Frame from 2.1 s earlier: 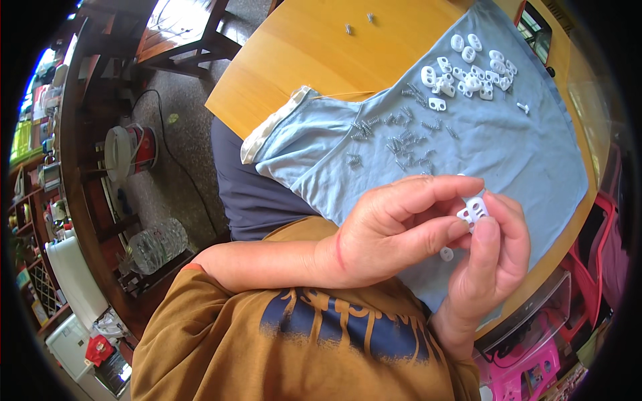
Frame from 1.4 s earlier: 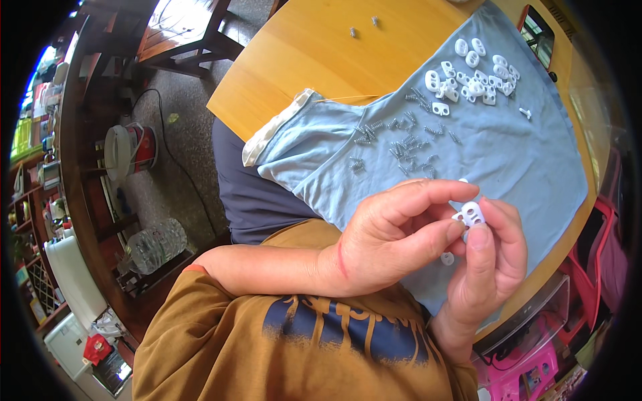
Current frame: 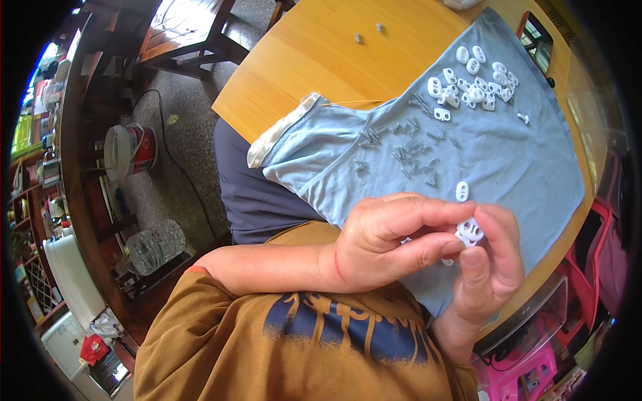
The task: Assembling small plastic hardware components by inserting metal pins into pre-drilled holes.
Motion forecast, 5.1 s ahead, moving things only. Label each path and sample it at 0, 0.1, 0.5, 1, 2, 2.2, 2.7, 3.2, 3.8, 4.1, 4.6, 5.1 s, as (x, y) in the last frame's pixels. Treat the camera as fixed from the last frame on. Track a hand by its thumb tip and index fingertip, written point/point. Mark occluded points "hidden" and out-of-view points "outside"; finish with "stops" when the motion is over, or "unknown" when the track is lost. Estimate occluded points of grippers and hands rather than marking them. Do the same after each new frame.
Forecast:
left hand: (444, 246)/(465, 205) (442, 246)/(464, 207) (446, 240)/(464, 207) (443, 234)/(463, 204) outside (381, 64)/(395, 38) (428, 90)/(439, 79) (426, 95)/(439, 81) (438, 105)/(443, 93) (443, 109)/(445, 96) (443, 110)/(447, 100) (490, 203)/(491, 195)
right hand: (464, 253)/(473, 213) (463, 253)/(471, 214) (466, 243)/(473, 212) (463, 241)/(484, 202) (466, 240)/(474, 215) (492, 272)/(500, 245) (488, 268)/(495, 241) (486, 262)/(496, 234) (485, 258)/(496, 230) (483, 255)/(495, 229) (487, 250)/(496, 226) (496, 224)/(504, 195)

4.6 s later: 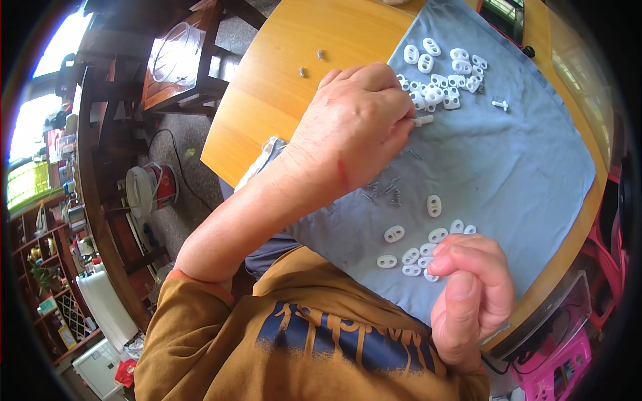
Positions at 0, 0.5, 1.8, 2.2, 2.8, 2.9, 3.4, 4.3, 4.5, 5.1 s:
white two-hole cord-lock insert: hidden (456, 219) (430, 224) (443, 219) hidden hidden hidden (400, 233) (397, 242) (389, 236)
tangled bunch of metal springs: hidden hidden (453, 237) (440, 228) (401, 169) (386, 96) (332, 83) stops
left hand: (400, 124)/(402, 112) (443, 226)/(447, 215) (417, 226)/(421, 225) (414, 223)/(415, 215) (294, 212)/(283, 195) (279, 215)/(267, 200) (294, 224)/(282, 209) (325, 92)/(324, 85) (303, 52)/(302, 46) (298, 56)/(302, 43)
right hand: (447, 276)/(452, 251) (463, 244)/(471, 209) (456, 241)/(453, 237) (435, 241)/(440, 231) (384, 177)/(395, 147) (364, 120)/(371, 89) (343, 208)/(351, 168) (399, 238)/(403, 222) (396, 248)/(401, 232) (389, 242)/(391, 225)

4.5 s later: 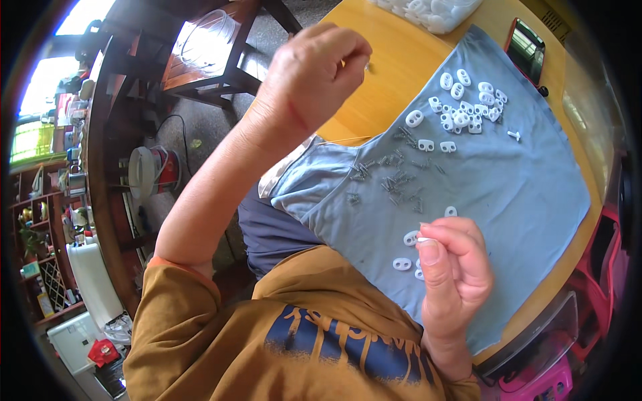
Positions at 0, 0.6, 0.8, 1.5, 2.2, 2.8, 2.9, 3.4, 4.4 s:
white two-hole cord-lock insert: (424, 240) (415, 235) (417, 231) (419, 232) (416, 240) (412, 239) (413, 237) (409, 231) (410, 239)
left hand: (357, 61)/(356, 54) (351, 63)/(355, 52) (359, 69)/(365, 58) (357, 73)/(370, 60) (385, 58)/(372, 49) (403, 96)/(405, 48) (400, 109)/(406, 58) (395, 94)/(401, 56) (370, 82)/(372, 74)
right hand: (422, 245)/(429, 230) (414, 240)/(419, 225) (415, 238)/(419, 221) (416, 238)/(420, 222) (411, 244)/(415, 229) (408, 244)/(411, 229) (409, 242)/(413, 226) (409, 238)/(412, 223) (407, 244)/(411, 228)

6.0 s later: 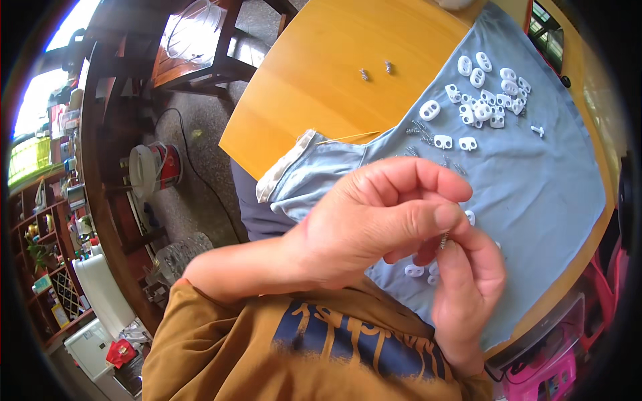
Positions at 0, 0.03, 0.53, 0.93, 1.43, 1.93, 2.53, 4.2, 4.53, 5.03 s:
tangled bunch of metal springs: (443, 242) (444, 244) (439, 256) (447, 246) (445, 243) (442, 240) (441, 247) (393, 196) (367, 185) (303, 165)
left hand: (444, 211)/(459, 193) (443, 214)/(458, 196) (435, 237)/(450, 204) (427, 250)/(438, 217) (423, 250)/(423, 244) (423, 242)/(420, 243) (425, 252)/(417, 242) (377, 183)/(378, 196) (345, 162)/(351, 182) (285, 156)/(300, 167)
right hand: (447, 249)/(443, 229) (447, 249)/(443, 228) (454, 258)/(439, 238) (456, 252)/(446, 242) (445, 253)/(446, 243) (452, 248)/(449, 229) (451, 251)/(452, 238) (445, 258)/(446, 246) (443, 253)/(446, 239) (427, 256)/(423, 238)

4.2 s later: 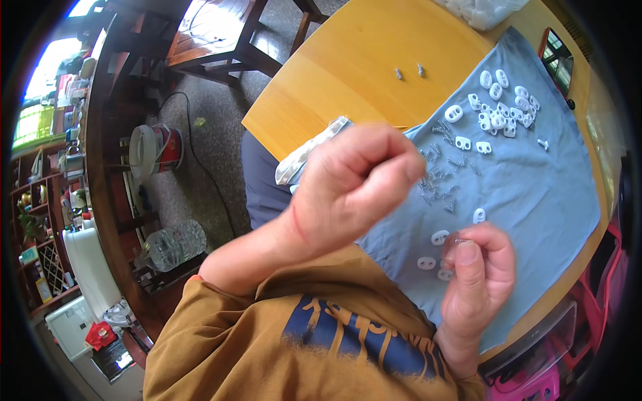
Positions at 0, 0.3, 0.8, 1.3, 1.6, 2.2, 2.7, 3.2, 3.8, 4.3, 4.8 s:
white two-hole cord-lock insert: hidden hidden hidden hidden hidden (468, 274) (475, 274) (473, 271) (539, 262) (532, 260) (484, 276)
tangled bunch of metal springs: (423, 180) (403, 166) (339, 143) (359, 197) (425, 248) (445, 252) (454, 255) (427, 195) (443, 202) (453, 221) (457, 251)
left hand: (412, 166)/(410, 180) (388, 142)/(388, 162) (324, 131)/(335, 146) (346, 177)/(342, 194) (415, 236)/(410, 243) (428, 242)/(426, 249) (433, 251)/(436, 244) (416, 181)/(415, 189) (431, 186)/(429, 201) (444, 213)/(443, 217) (442, 250)/(444, 249)
right hand: (464, 244)/(464, 234) (461, 240)/(465, 228) (454, 236)/(449, 222) (541, 207)/(542, 198) (519, 240)/(509, 224) (441, 263)/(450, 250) (455, 259)/(461, 256) (450, 258)/(456, 257) (533, 234)/(532, 234) (522, 237)/(527, 231) (452, 259)/(466, 253)

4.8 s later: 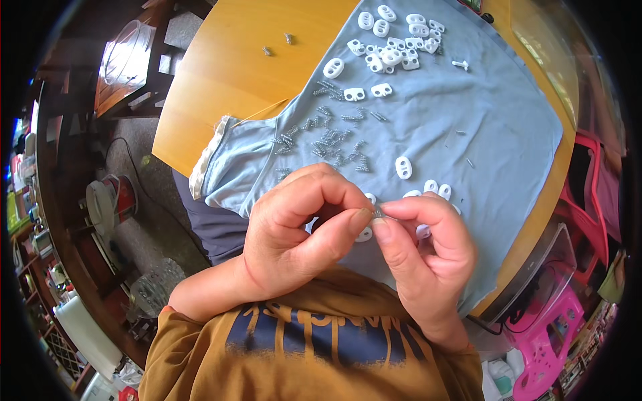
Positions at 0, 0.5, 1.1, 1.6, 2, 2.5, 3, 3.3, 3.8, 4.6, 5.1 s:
white two-hole cord-lock insert: (423, 232) (430, 221) (435, 225) (502, 231) (493, 216) (505, 222) (500, 232) (483, 228) (449, 229) (436, 253) (438, 245)
tangled bunch of metal springs: (377, 213) (395, 205) (384, 191) (408, 172) (424, 159) (440, 145) stops
small clump of metal springs: (267, 51) (267, 51) (267, 51) (267, 51) (267, 51) (267, 51) (267, 51) (270, 56) (308, 103) (397, 235) (405, 225)
left hand: (358, 217)/(359, 215) (371, 211)/(374, 204) (361, 191)/(361, 188) (415, 154)/(413, 152) (428, 141)/(423, 135) (350, 139)/(359, 129) (271, 116)/(270, 109) (253, 59)/(262, 44) (311, 144)/(314, 141) (374, 248)/(381, 234) (371, 226)/(377, 219)
right hand: (377, 222)/(389, 212) (394, 212)/(401, 202) (398, 210)/(407, 205) (484, 204)/(486, 202) (483, 193)/(488, 193) (495, 198)/(496, 188) (485, 207)/(484, 196) (465, 206)/(463, 195) (421, 216)/(426, 192) (406, 236)/(406, 224) (407, 231)/(411, 218)

